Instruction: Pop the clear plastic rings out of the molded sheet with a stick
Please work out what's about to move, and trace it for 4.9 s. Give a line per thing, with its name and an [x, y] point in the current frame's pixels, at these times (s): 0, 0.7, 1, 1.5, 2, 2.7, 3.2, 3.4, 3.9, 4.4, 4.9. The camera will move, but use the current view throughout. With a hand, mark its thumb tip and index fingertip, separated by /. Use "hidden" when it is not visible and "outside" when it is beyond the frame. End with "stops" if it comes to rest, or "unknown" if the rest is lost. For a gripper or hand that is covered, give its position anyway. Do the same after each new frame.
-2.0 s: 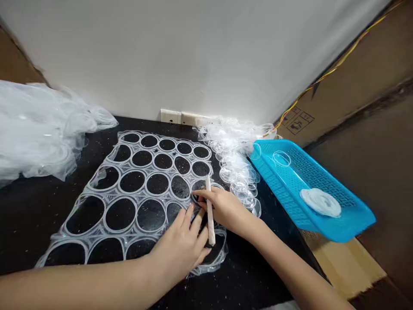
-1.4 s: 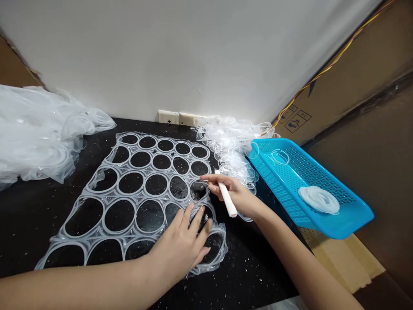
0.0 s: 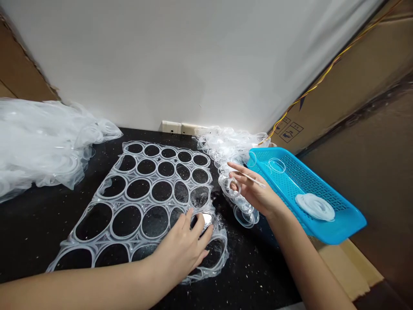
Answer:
white stick tool: [248, 177] [255, 176] [256, 175] [219, 202] [219, 212] [201, 221] [212, 185] [208, 168] [212, 172] [206, 179] [202, 182]
bunch of clear plastic rings: [235, 184] [234, 185] [233, 185] [201, 194] [201, 195] [202, 195] [193, 186] [192, 183] [205, 184] [198, 187] [195, 186]
left hand: [210, 249]/[213, 225] [201, 245]/[203, 225] [194, 241]/[198, 219] [196, 250]/[197, 223] [196, 251]/[197, 221] [190, 259]/[199, 222] [187, 262]/[199, 227] [188, 262]/[200, 226] [184, 205]/[181, 201] [179, 191]/[179, 189] [179, 202]/[184, 191]
right hand: [233, 174]/[228, 163] [244, 165]/[228, 162] [253, 163]/[230, 160] [199, 203]/[190, 204] [196, 210]/[187, 206] [188, 211]/[179, 201] [197, 177]/[185, 175] [199, 162]/[187, 162] [209, 161]/[204, 180] [199, 168]/[190, 179] [198, 168]/[186, 176]

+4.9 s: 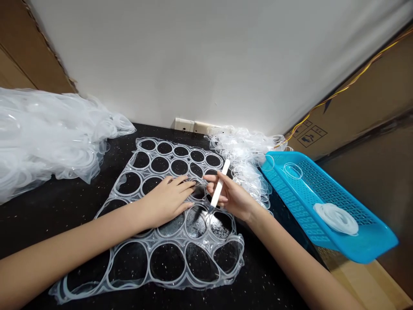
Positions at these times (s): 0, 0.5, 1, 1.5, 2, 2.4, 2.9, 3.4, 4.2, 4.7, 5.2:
white stick tool: [219, 185] [249, 173] [304, 163] [255, 190] [242, 200] [243, 194] [249, 178] [242, 181] [205, 177] [203, 178] [196, 223]
bunch of clear plastic rings: [212, 189] [231, 181] [275, 167] [236, 200] [222, 209] [220, 207] [229, 187] [222, 187] [194, 182] [193, 178] [193, 186]
left hand: [194, 204]/[197, 192] [190, 212]/[195, 192] [189, 208]/[191, 191] [208, 202]/[211, 190] [216, 209]/[218, 202] [211, 204]/[211, 192] [148, 204]/[152, 195] [138, 196]/[142, 191] [185, 223]/[187, 206] [187, 235]/[187, 211] [183, 231]/[180, 219]
right hand: [215, 170]/[203, 178] [246, 157]/[245, 167] [298, 149]/[308, 160] [245, 172]/[234, 187] [235, 179]/[226, 193] [238, 176]/[227, 184] [248, 163]/[236, 170] [240, 166]/[226, 176] [191, 177]/[185, 188] [190, 179]/[182, 189] [178, 213]/[174, 203]

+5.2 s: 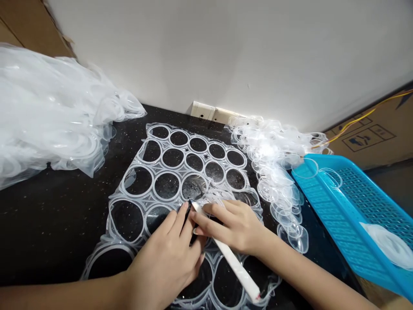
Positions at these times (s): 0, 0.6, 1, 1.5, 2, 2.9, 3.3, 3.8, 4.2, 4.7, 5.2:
white stick tool: [224, 248] [212, 216] [258, 169] [282, 161] [290, 172] [326, 174] [283, 171] [207, 188] [204, 187] [192, 240] [199, 174]
molded clear plastic ring sheet: [187, 207] [187, 211] [188, 211] [188, 210] [189, 215] [188, 217] [187, 213] [183, 208] stops
bunch of clear plastic rings: [218, 195] [231, 197] [225, 183] [244, 182] [249, 191] [259, 194] [245, 195] [202, 192] [198, 188] [198, 194] [189, 180]
left hand: [202, 247]/[198, 230] [204, 251]/[203, 228] [205, 246]/[206, 226] [204, 244]/[206, 226] [199, 238]/[206, 228] [186, 230]/[193, 224] [185, 244]/[187, 219] [186, 250]/[188, 221] unknown
right hand: [198, 229]/[193, 214] [199, 212]/[183, 199] [246, 163]/[236, 163] [264, 154]/[248, 158] [259, 168]/[243, 171] [305, 151]/[279, 183] [272, 156]/[239, 163] [183, 196]/[173, 198] [181, 195]/[173, 195] [177, 217]/[166, 208] [177, 169]/[162, 160]

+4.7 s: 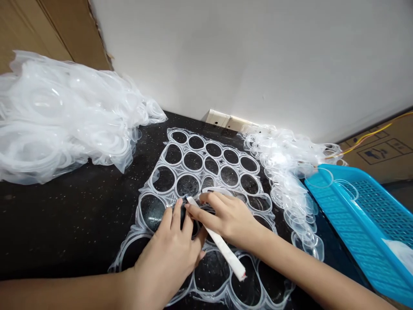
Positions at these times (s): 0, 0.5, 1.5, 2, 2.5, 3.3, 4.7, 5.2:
white stick tool: [215, 236] [222, 176] [233, 149] [206, 166] [197, 174] [188, 182] [179, 196] [182, 188]
bunch of clear plastic rings: [219, 195] [212, 180] [224, 175] [207, 175] [194, 179] [186, 176] [186, 185] [185, 179]
left hand: [202, 247]/[200, 223] [207, 250]/[210, 221] [204, 246]/[210, 219] [185, 234]/[187, 207] [186, 237]/[186, 209] [186, 241]/[189, 211] [185, 242]/[184, 212] [186, 240]/[188, 212]
right hand: [200, 214]/[189, 205] [202, 170]/[188, 161] [213, 158]/[199, 166] [184, 170]/[178, 177] [174, 180]/[170, 186] [173, 176]/[156, 165] [165, 192]/[168, 190] [165, 185]/[169, 184]

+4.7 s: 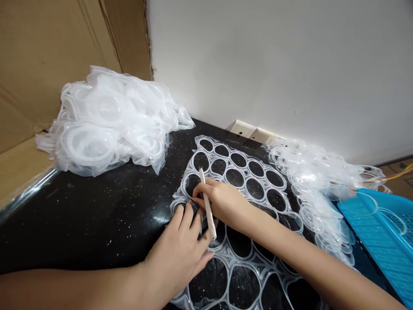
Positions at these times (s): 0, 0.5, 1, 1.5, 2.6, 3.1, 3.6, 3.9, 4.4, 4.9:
white stick tool: [207, 203] [213, 196] [237, 135] [335, 193] outside outside outside outside outside outside
molded clear plastic ring sheet: [226, 214] [226, 215] [227, 214] [233, 221] [303, 265] stops
bunch of clear plastic rings: [215, 194] [216, 187] [228, 164] [260, 199] [393, 267] [377, 275] [385, 254] [393, 259] [376, 243] [361, 237]
left hand: [214, 251]/[212, 220] [215, 250]/[216, 221] [215, 253]/[217, 221] [222, 229]/[218, 215] [359, 247]/[335, 214] [366, 259]/[322, 216] [354, 245]/[327, 206] [357, 239]/[329, 208] [330, 223]/[303, 202] [331, 231]/[319, 219]
right hand: [195, 198]/[196, 196] [197, 191]/[198, 191] [224, 130]/[225, 132] [286, 179]/[283, 186] outside outside/[379, 263] outside/[387, 225] outside/[388, 243] outside outside/[389, 181]

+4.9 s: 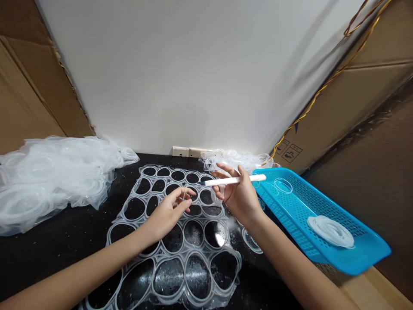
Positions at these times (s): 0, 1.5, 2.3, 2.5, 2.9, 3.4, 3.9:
white stick tool: [234, 180] [226, 184] [175, 212] [169, 213] [167, 204] [170, 164] [195, 159]
molded clear plastic ring sheet: [173, 224] [173, 224] [166, 222] [165, 222] [165, 222] stops
bunch of clear plastic rings: [216, 198] [210, 199] [172, 210] [168, 213] [164, 206] [166, 174] [185, 173]
left hand: [195, 200]/[196, 196] [190, 206]/[200, 199] [162, 259]/[164, 233] [162, 262]/[163, 234] [163, 263]/[165, 235] [162, 267]/[167, 241] [155, 244]/[163, 230]
right hand: [235, 162]/[217, 164] [233, 168]/[218, 160] [165, 212]/[154, 212] [155, 218]/[151, 217] [152, 208]/[153, 210] [157, 159]/[162, 164] [178, 158]/[184, 163]

